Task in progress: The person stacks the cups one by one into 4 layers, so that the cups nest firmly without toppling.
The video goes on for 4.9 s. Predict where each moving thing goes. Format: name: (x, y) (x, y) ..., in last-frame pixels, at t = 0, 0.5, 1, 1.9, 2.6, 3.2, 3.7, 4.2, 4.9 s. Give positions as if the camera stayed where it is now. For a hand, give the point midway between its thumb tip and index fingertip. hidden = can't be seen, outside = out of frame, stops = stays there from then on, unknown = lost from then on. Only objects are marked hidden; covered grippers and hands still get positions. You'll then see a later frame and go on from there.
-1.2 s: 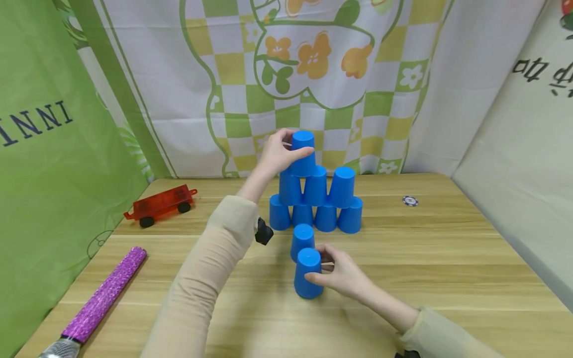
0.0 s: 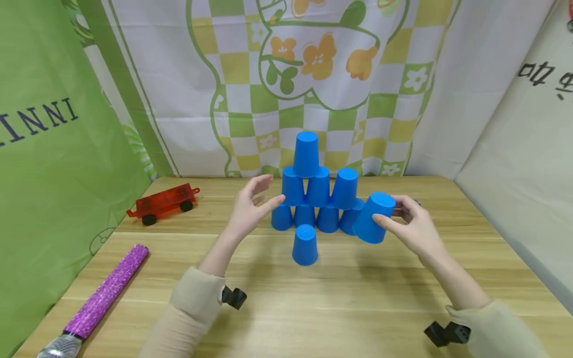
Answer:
blue plastic cup: (375, 218) (384, 176) (360, 149) (337, 156) stops
blue plastic cup: (305, 245) (305, 245) (305, 245) (308, 246) (308, 248) (305, 242) (282, 216) (277, 190) (292, 137)
left hand: (282, 186) (292, 223) (305, 237) (314, 235) (313, 236) (307, 228) (284, 203) (278, 175) (294, 120)
right hand: (382, 206) (390, 165) (365, 138) (343, 147) (343, 149) (352, 153) (369, 177) (364, 206) (358, 209)

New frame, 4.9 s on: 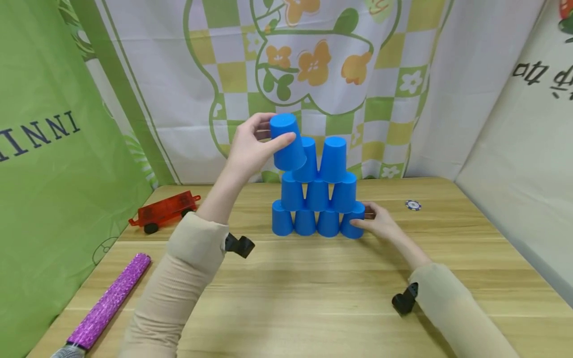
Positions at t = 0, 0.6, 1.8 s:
blue plastic cup: (287, 142) (313, 112) (321, 120)
left hand: (290, 126) (317, 95) (324, 105)

